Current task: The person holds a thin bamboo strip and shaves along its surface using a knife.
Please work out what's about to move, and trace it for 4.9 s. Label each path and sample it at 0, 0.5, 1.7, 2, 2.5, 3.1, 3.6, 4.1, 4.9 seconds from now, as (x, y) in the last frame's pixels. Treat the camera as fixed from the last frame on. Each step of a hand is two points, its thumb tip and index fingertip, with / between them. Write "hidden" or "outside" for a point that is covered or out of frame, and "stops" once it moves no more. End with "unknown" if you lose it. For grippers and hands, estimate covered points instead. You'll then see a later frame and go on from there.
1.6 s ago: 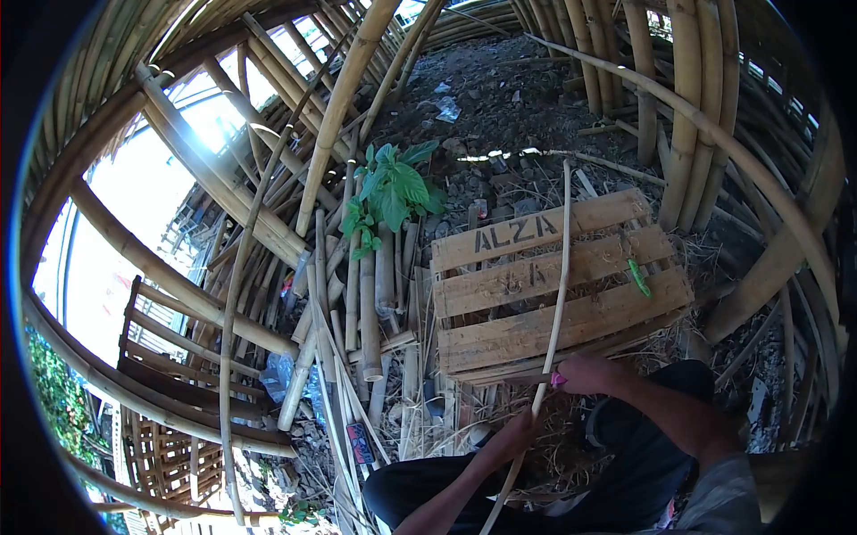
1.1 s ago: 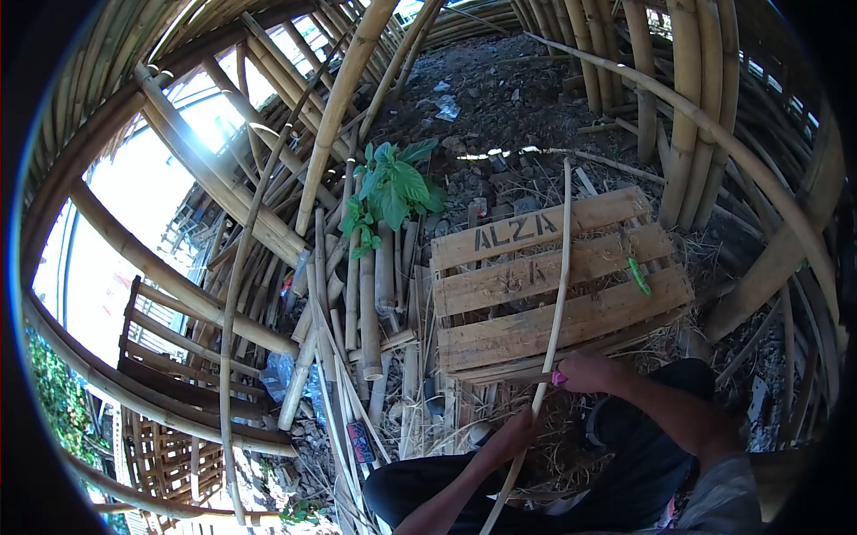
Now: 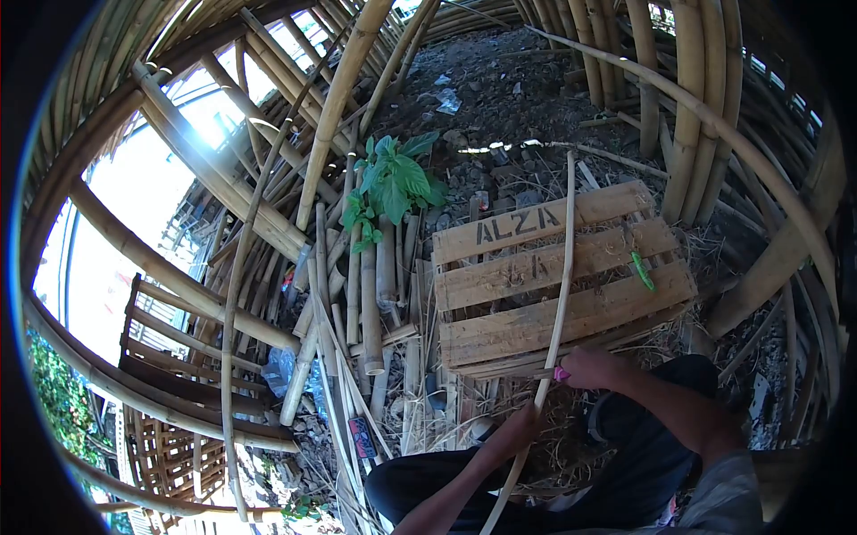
knife with pink handle: (552, 373) (548, 382) (550, 362) (551, 349) (547, 369) (546, 371) (551, 354) (548, 360) (547, 373)
right hand: (570, 379)/(574, 372) (566, 387)/(572, 383) (562, 361)/(571, 358) (555, 359)/(565, 358) (558, 369)/(569, 366) (555, 380)/(564, 374) (559, 366)/(570, 361) (560, 367)/(569, 362) (561, 377)/(569, 371)

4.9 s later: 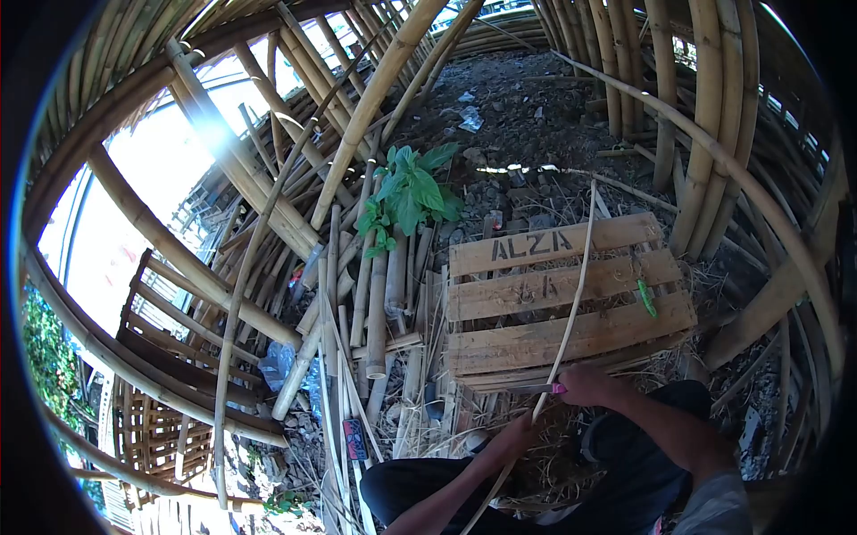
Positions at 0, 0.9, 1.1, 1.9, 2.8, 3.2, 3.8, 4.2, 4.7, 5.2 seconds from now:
knife with pink handle: (549, 388) (550, 392) (549, 393) (550, 392) (550, 392) (551, 393) (552, 379) (563, 359) (553, 387) (552, 382)
right hand: (562, 393)/(570, 388) (565, 400)/(571, 393) (566, 399)/(571, 393) (564, 398)/(572, 393) (567, 401)/(573, 395) (570, 401)/(574, 395) (561, 381)/(570, 381) (571, 364)/(581, 366) (560, 385)/(573, 384) (557, 388)/(570, 388)

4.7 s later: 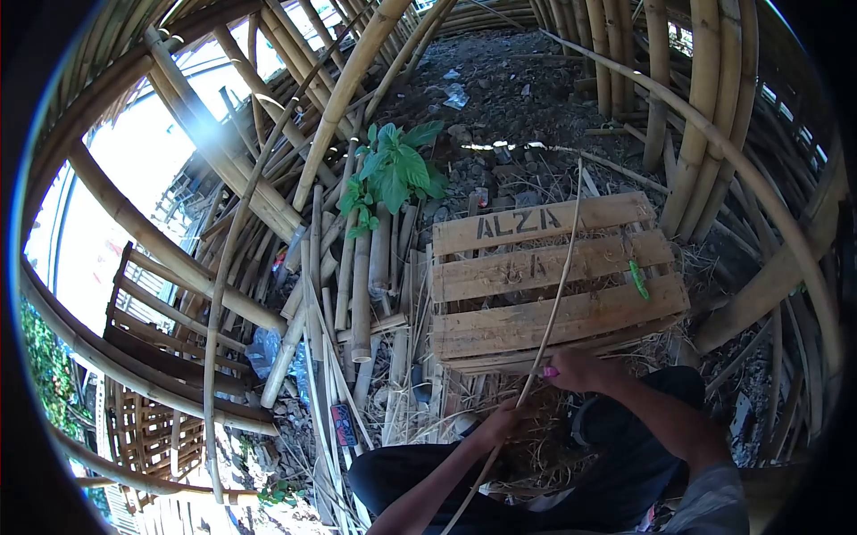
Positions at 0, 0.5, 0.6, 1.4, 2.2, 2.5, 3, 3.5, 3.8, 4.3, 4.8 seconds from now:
knife with pink handle: (542, 370) (541, 365) (564, 318) (556, 333) (535, 378) (561, 336) (554, 349) (556, 341) (550, 349) (549, 352) (550, 356)
right hand: (549, 369)/(563, 368) (547, 371)/(560, 372) (561, 334)/(573, 341) (561, 338)/(574, 345) (543, 381)/(558, 382) (567, 342)/(577, 348) (558, 355)/(570, 358) (562, 348)/(573, 351) (555, 358)/(568, 359) (557, 361)/(568, 360) (560, 367)/(572, 365)

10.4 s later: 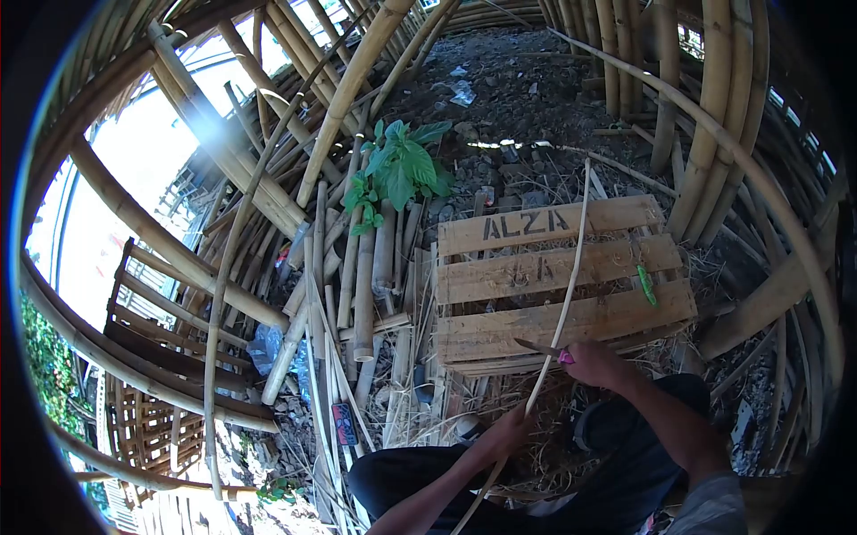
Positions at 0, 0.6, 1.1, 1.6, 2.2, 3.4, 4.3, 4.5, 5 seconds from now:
knife with pink handle: (557, 354) (552, 365) (553, 369) (552, 373) (554, 355) (553, 359) (548, 368) (548, 370) (549, 377)
right hand: (567, 362)/(577, 362) (565, 372)/(573, 370) (568, 377)/(575, 375) (567, 383)/(576, 379) (563, 365)/(575, 365) (560, 366)/(571, 368) (560, 378)/(570, 374) (560, 378)/(569, 376) (562, 386)/(573, 381)

